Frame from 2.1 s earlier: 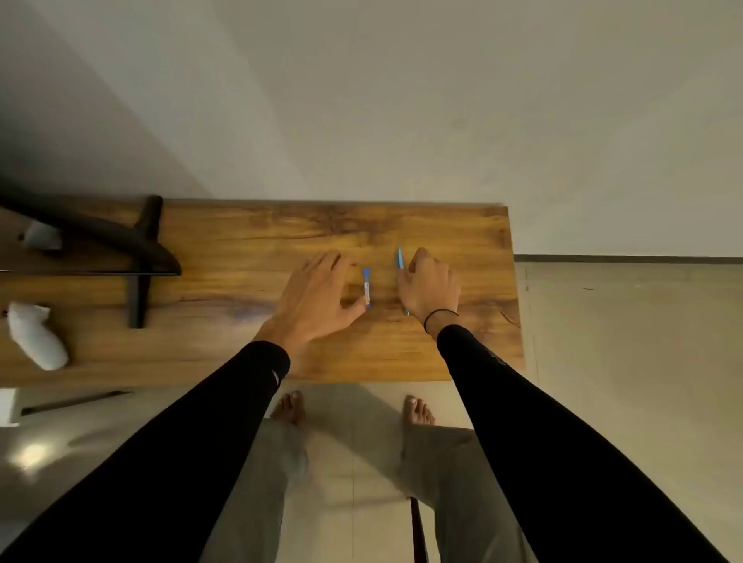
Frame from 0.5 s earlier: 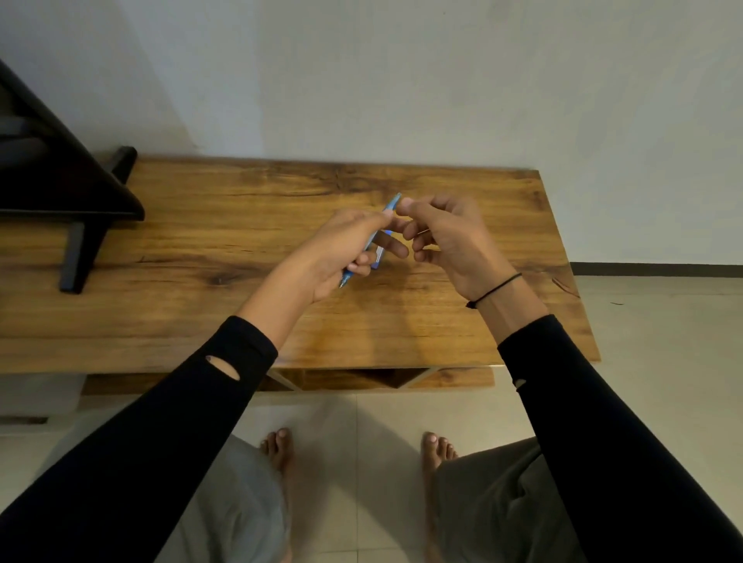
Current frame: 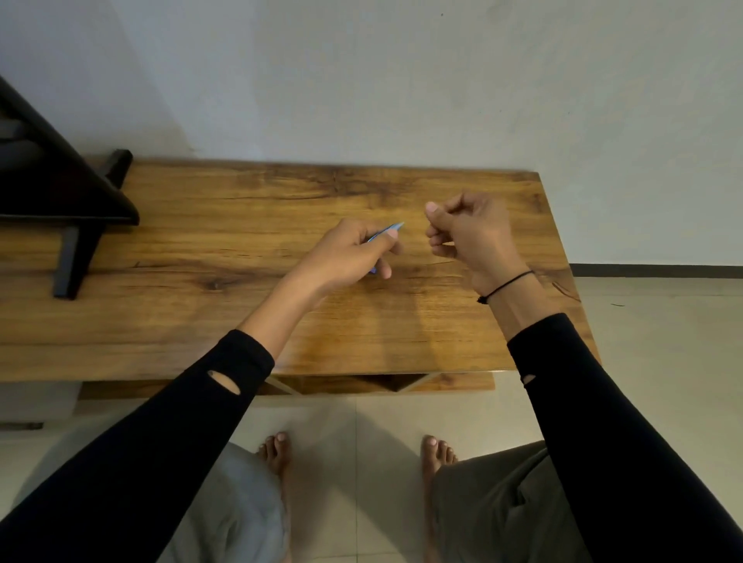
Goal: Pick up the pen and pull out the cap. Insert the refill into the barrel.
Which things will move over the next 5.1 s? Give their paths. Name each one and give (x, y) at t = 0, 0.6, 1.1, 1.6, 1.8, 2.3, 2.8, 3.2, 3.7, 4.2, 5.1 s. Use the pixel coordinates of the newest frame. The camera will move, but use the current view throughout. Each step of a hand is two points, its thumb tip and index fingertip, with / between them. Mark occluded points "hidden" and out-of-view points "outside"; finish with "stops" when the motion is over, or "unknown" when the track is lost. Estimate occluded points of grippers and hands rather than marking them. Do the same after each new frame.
blue mechanical pencil: (371, 237) (362, 235) (366, 239) (365, 241) (358, 238) (355, 231) (371, 234) (372, 229) (366, 226) (360, 222) (391, 217)
pencil lead refill tube: (380, 252) (380, 252) (380, 252) (380, 252) (380, 252) (382, 248) (381, 246) (386, 231) (383, 229) (377, 225) (424, 220)
small blue tube cap: (384, 231) (384, 231) (384, 231) (384, 231) (384, 231) (386, 233) (397, 237) (407, 222) hidden hidden (414, 274)
tiny pencil eraser: (402, 224) (391, 220) (401, 225) (419, 219) (427, 230) (444, 256) stops
left hand: (395, 229)/(404, 252) (382, 226)/(392, 246) (389, 230)/(394, 250) (389, 234)/(392, 254) (385, 233)/(385, 255) (387, 244)/(364, 247) (379, 243)/(368, 248) (391, 224)/(374, 228) (381, 223)/(364, 231) (380, 219)/(362, 230) (420, 215)/(420, 202)
right hand: (427, 210)/(438, 218) (431, 248)/(422, 246) (410, 218)/(409, 221) (422, 211)/(421, 220) (451, 239)/(457, 247) (461, 216)/(464, 222) (442, 213)/(446, 219) (409, 217)/(409, 230) (433, 221)/(439, 233) (410, 275)/(424, 278) (510, 182)/(434, 157)

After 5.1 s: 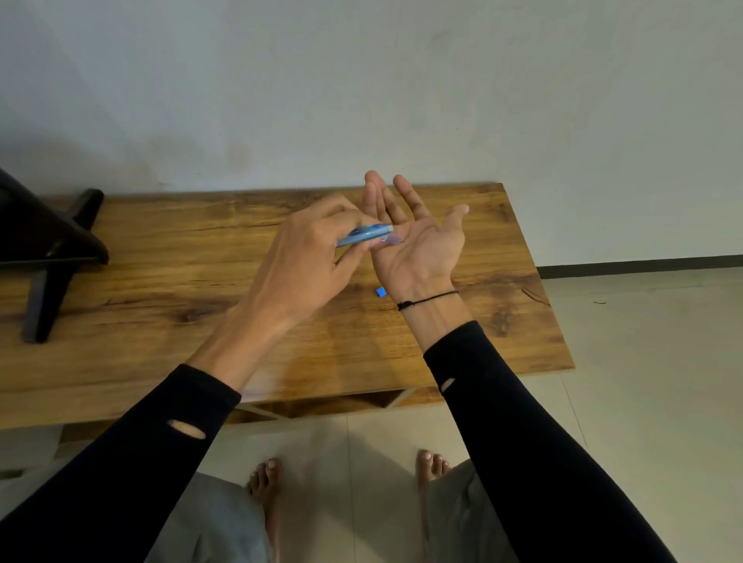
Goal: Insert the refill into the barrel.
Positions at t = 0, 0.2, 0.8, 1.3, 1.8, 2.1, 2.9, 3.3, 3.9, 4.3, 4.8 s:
blue mechanical pencil: (347, 239) (343, 236) (311, 256) (327, 233) (355, 232) (339, 223) (343, 213) (354, 217) stops
pencil lead refill tube: (378, 240) (378, 236) (339, 264) (346, 268) stops
tiny pencil eraser: (412, 270) (412, 270) (412, 270) (412, 270) (412, 270) (412, 270) (412, 270) (412, 270) (412, 270) (412, 270) (405, 256)
left hand: (375, 236)/(375, 223) (375, 231)/(373, 221) (345, 258)/(341, 256) (371, 223)/(367, 219) (388, 238)/(380, 240) (371, 219)/(370, 227) (357, 195)/(370, 225) (347, 203)/(368, 231) (348, 203)/(368, 229) (343, 199)/(372, 216) (339, 201)/(367, 216)
right hand: (463, 197)/(390, 178) (471, 195)/(397, 173) (504, 186)/(433, 163) (491, 180)/(415, 166) (468, 177)/(407, 163) (428, 170)/(387, 180) (388, 185)/(387, 188) (383, 186)/(383, 186) (372, 197)/(371, 194) (387, 194)/(379, 187) (422, 270)/(410, 265)

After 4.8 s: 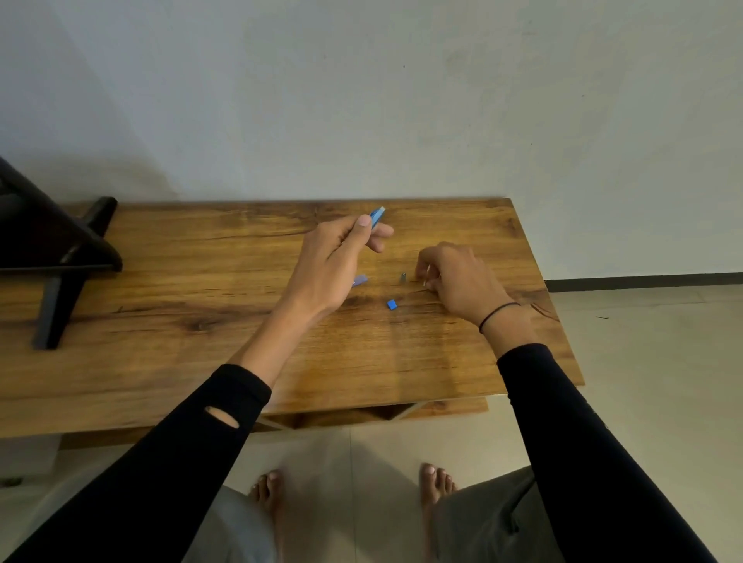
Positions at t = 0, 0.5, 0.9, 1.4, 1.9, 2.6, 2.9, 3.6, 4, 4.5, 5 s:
blue mechanical pencil: (365, 229) (365, 241) (375, 251) (373, 254) (367, 262) (358, 257) (360, 258) (360, 258) (361, 259) (362, 257) (341, 261)
translucent pencil end cap: (403, 277) (403, 277) (403, 277) (403, 277) (403, 277) (407, 248) (410, 233) (401, 241) (397, 244) (390, 245) (366, 246)
tiny pencil eraser: (419, 269) (411, 252) (403, 237) (404, 237) (399, 238) (392, 238) (394, 240) hidden hidden hidden hidden
left hand: (356, 215)/(382, 229) (366, 228)/(384, 247) (379, 237)/(394, 258) (383, 240)/(398, 263) (380, 243)/(387, 264) (375, 238)/(381, 256) (375, 241)/(383, 258) (377, 243)/(381, 263) (375, 244)/(374, 265) (379, 251)/(371, 267) (357, 286)/(341, 267)
right hand: (434, 283)/(421, 278) (419, 250)/(426, 245) (408, 234)/(423, 216) (410, 238)/(430, 213) (406, 248)/(420, 227) (411, 259)/(412, 265) (415, 235)/(411, 233) (408, 242)/(403, 236) (404, 246)/(401, 240) (395, 245)/(394, 249) (393, 303)/(388, 297)

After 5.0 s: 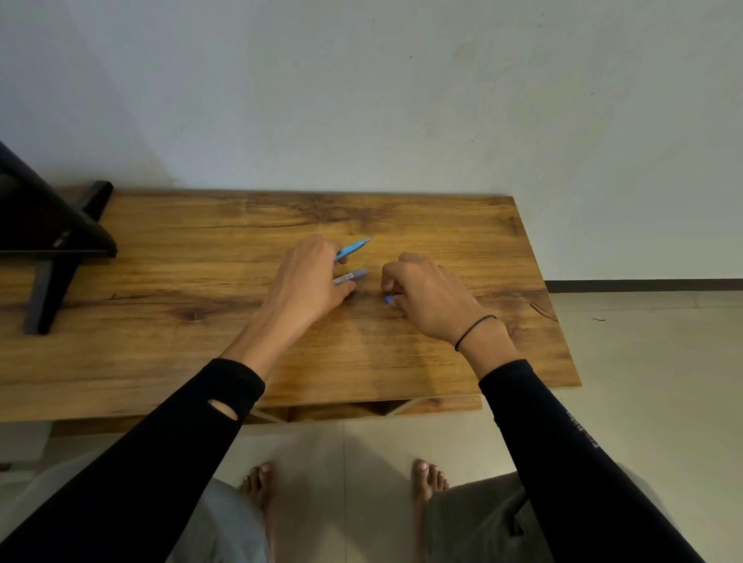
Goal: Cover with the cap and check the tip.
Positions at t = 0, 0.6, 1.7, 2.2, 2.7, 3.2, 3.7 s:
blue mechanical pencil: (340, 254) (339, 254) (339, 251) (336, 252) (340, 255) (330, 245) (439, 220)
pencil lead refill tube: (347, 276) (360, 276) (377, 264) (375, 262) (368, 278) (366, 289) (366, 289)
small blue tube cap: (389, 300) hidden (394, 254) (389, 252) (363, 254) (363, 269) (363, 269)
translucent pencil end cap: (366, 240) (365, 231) (365, 216) (358, 216) (365, 221) (351, 214) (472, 185)
left hand: (356, 280)/(340, 261) (360, 280)/(356, 271) (370, 269)/(366, 266) (372, 271)/(366, 266) (371, 281)/(361, 249) (353, 252)/(352, 254) (368, 279)/(377, 270)
right hand: (391, 298)/(387, 292) (395, 290)/(398, 283) (394, 260)/(401, 253) (391, 258)/(392, 243) (367, 267)/(375, 263) (371, 254)/(376, 259) (465, 195)/(446, 194)

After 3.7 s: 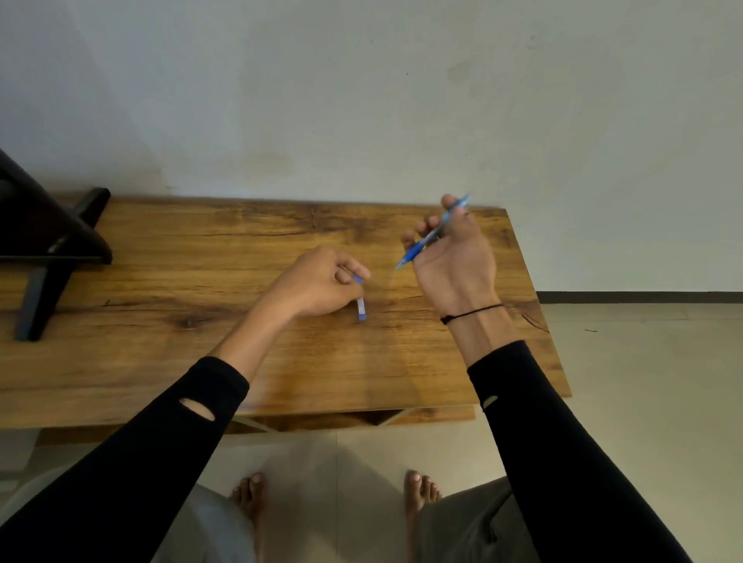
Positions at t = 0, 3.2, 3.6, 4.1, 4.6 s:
blue mechanical pencil: (433, 232) (626, 98) (627, 91) (474, 145) (461, 172)
translucent pencil end cap: (466, 199) outside outside (517, 59) (505, 128)
left hand: (362, 289)/(371, 280) (353, 271)/(357, 275) (355, 268)/(357, 274) (352, 267)/(354, 270) (384, 270)/(380, 252)
right hand: (458, 208)/(440, 207) outside outside/(716, 93) (483, 106)/(454, 102) (473, 138)/(452, 146)

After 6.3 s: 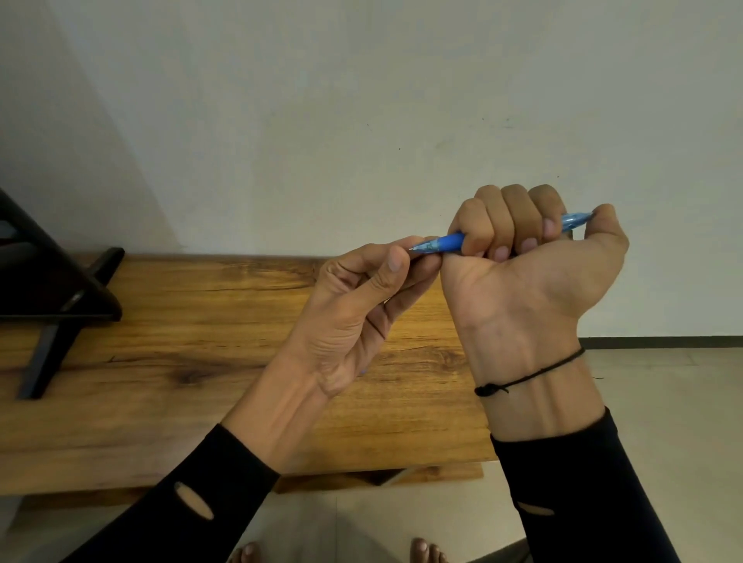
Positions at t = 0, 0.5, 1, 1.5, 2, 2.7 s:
blue mechanical pencil: (502, 233) (500, 230) (537, 196) (478, 198) (408, 325) (394, 341)
translucent pencil end cap: (586, 216) (588, 210) (631, 180) (529, 143) (392, 287) (384, 308)
left hand: (404, 263)/(423, 247) (398, 268)/(420, 252) (377, 295)/(378, 292) (358, 338)/(351, 322) (361, 389)/(349, 310) (360, 385)/(347, 305)
right hand: (586, 197)/(551, 235) (589, 193)/(547, 235) (626, 173)/(589, 193) (505, 161)/(478, 155) (390, 299)/(401, 301) (393, 306)/(407, 311)

